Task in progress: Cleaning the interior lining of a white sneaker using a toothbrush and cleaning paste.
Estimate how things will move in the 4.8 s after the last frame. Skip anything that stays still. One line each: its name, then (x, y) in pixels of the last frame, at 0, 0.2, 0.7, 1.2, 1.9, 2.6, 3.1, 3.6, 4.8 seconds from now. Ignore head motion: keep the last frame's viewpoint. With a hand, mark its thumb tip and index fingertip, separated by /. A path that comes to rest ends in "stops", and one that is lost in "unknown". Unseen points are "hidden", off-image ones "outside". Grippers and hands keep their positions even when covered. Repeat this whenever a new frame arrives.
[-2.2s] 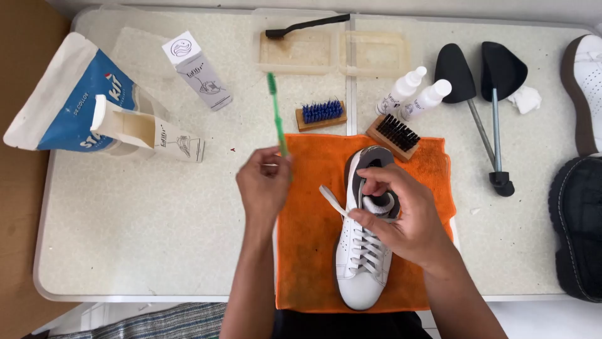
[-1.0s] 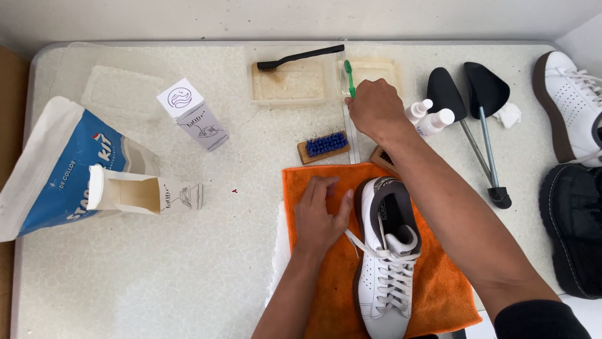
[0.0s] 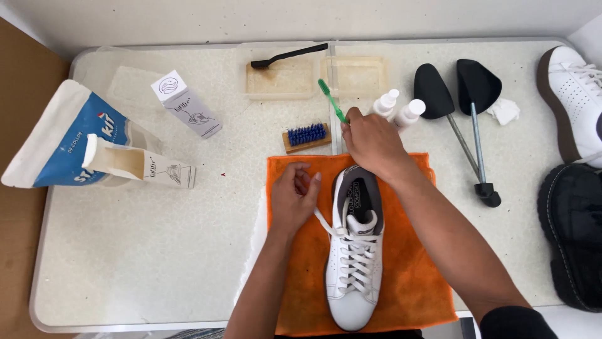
green toothbrush: (340, 115) (344, 117) (358, 141) (353, 147) (363, 147) (309, 118) (306, 160) (305, 162) (325, 152)
white flip-cap bottle of cleaning paste: (408, 114) (408, 114) (408, 114) (408, 114) (408, 114) (408, 114) (391, 114) (409, 131) (417, 142)
left hand: (318, 176)/(310, 168) (323, 181)/(314, 175) (306, 171)/(304, 171) (315, 174)/(307, 169) (351, 164)/(342, 157) (310, 126)/(315, 124) (304, 160)/(316, 157) (303, 162)/(314, 158) (330, 159)/(325, 149)
right hand: (347, 127)/(352, 128) (351, 126)/(350, 126) (372, 155)/(369, 136) (367, 161)/(359, 153) (378, 165)/(378, 158) (396, 127)/(415, 105) (394, 108)/(394, 99) (422, 111)/(401, 125) (404, 148)/(419, 140)

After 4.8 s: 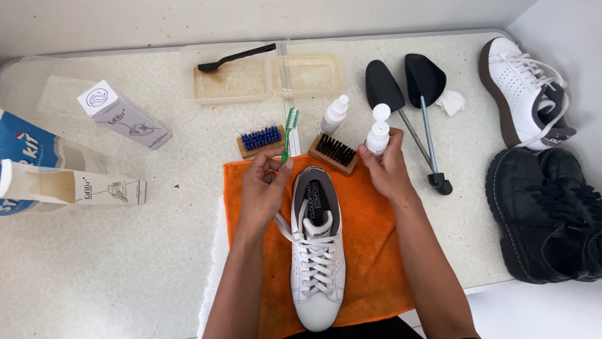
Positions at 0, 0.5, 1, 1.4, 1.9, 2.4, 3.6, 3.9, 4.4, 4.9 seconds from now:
green toothbrush: (285, 155) (291, 165) (310, 165) (310, 168) (304, 171) (297, 174) (308, 171) (309, 172) (307, 170) (279, 165)
white flip-cap bottle of cleaning paste: (377, 138) (354, 109) (353, 101) (352, 102) (346, 99) (340, 103) (352, 104) (354, 105) (363, 93) (388, 92)
left hand: (290, 162)/(285, 153) (293, 171)/(292, 150) (313, 168)/(311, 144) (316, 171)/(310, 147) (310, 171)/(309, 149) (299, 175)/(298, 158) (312, 174)/(308, 157) (312, 174)/(309, 157) (308, 168)/(310, 154) (279, 162)/(288, 151)
right hand: (364, 146)/(379, 137) (355, 115)/(356, 93) (351, 103)/(353, 84) (347, 102)/(350, 87) (337, 100)/(342, 85) (336, 108)/(337, 94) (353, 104)/(350, 94) (354, 104)/(351, 95) (346, 104)/(366, 78) (373, 99)/(414, 48)

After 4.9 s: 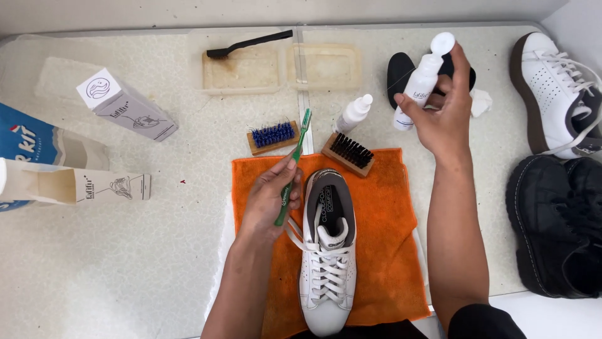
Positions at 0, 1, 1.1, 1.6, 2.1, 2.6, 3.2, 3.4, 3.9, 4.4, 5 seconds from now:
green toothbrush: (293, 166) (301, 159) (308, 156) (383, 164) (413, 185) (418, 189) (413, 200) (414, 198) (423, 192) (400, 204) (387, 205)
white flip-cap bottle of cleaning paste: (417, 91) (395, 109) (397, 113) stops
left hand: (294, 163)/(303, 151) (299, 159)/(303, 144) (306, 157)/(310, 141) (385, 174)/(388, 160) (315, 169)/(312, 155) (332, 187)/(327, 166) (325, 178)/(337, 164) (323, 178)/(336, 165) (325, 178)/(335, 165) stops
right hand: (399, 98)/(451, 44) (375, 117)/(429, 75) (373, 122)/(433, 75) (365, 212)/(352, 210) (421, 211)/(406, 197) (420, 216)/(425, 211) (421, 218)/(419, 208) (424, 214)/(418, 205) (431, 214)/(430, 209) (408, 233)/(409, 219) (397, 226)/(395, 214)

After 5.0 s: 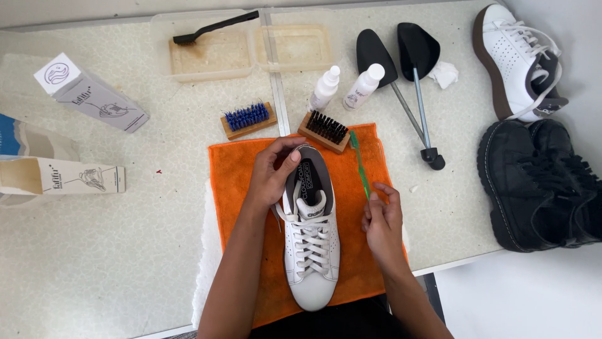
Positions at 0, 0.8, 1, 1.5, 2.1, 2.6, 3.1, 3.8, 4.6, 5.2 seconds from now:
green toothbrush: (364, 179) (360, 163) (367, 160) (381, 156) (421, 171) (382, 170) (369, 159) (367, 155) (328, 175) (329, 160)
white lace-up sneaker: (310, 229) (312, 229) (312, 229) (312, 228) (303, 238) (300, 237) (301, 236) (306, 235) stops
left hand: (300, 152)/(305, 141) (300, 153)/(304, 140) (300, 153)/(304, 140) (308, 161)/(309, 142) (287, 157)/(303, 155) (289, 147)/(302, 156) (287, 152)/(310, 155) (302, 141)/(311, 148) (288, 124)/(314, 153) (294, 126)/(313, 154)
right hand: (375, 198)/(373, 187) (374, 170)/(368, 174) (383, 173)/(376, 174) (392, 171)/(396, 168) (453, 177)/(450, 173) (410, 162)/(412, 158) (384, 145)/(393, 151) (375, 144)/(384, 148) (325, 173)/(324, 175) (323, 159)/(324, 164)

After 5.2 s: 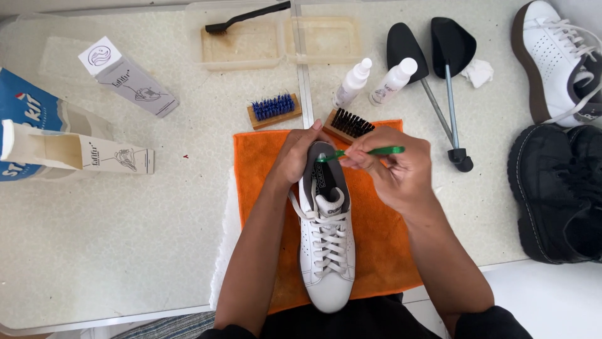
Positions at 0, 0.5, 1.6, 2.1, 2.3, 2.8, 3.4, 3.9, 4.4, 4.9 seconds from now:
green toothbrush: (357, 153) (351, 158) (346, 171) (341, 169) (344, 173) (356, 169) (341, 152) (363, 179) (350, 187) (348, 185)
left hand: (320, 119)/(337, 147) (318, 125)/(340, 150) (312, 128)/(339, 150) (311, 129)/(339, 151) (312, 130)/(338, 152) (311, 128)/(338, 150) (310, 137)/(331, 146) (310, 135)/(338, 150) (314, 137)/(340, 149) (316, 137)/(339, 149)
right hand: (351, 152)/(353, 157) (342, 153)/(343, 165) (353, 168)/(344, 181) (342, 165)/(336, 179) (349, 173)/(342, 183) (370, 170)/(354, 176) (349, 157)/(341, 164) (378, 195)/(359, 186) (342, 197)/(338, 196) (348, 188)/(338, 190)

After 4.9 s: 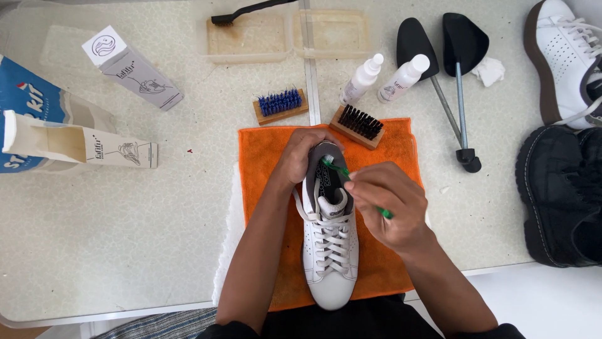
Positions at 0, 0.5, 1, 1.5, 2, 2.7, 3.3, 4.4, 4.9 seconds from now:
green toothbrush: (356, 185) (364, 183) (372, 177) (373, 187) (381, 182) (373, 177) (372, 183) (363, 194) (354, 183)
right hand: (356, 187)/(345, 189) (363, 184)/(355, 180) (376, 174)/(368, 171) (378, 188)/(371, 187) (387, 179)/(383, 176) (374, 169)/(368, 165) (374, 174)/(368, 166) (362, 190)/(351, 180) (352, 177)/(338, 169)

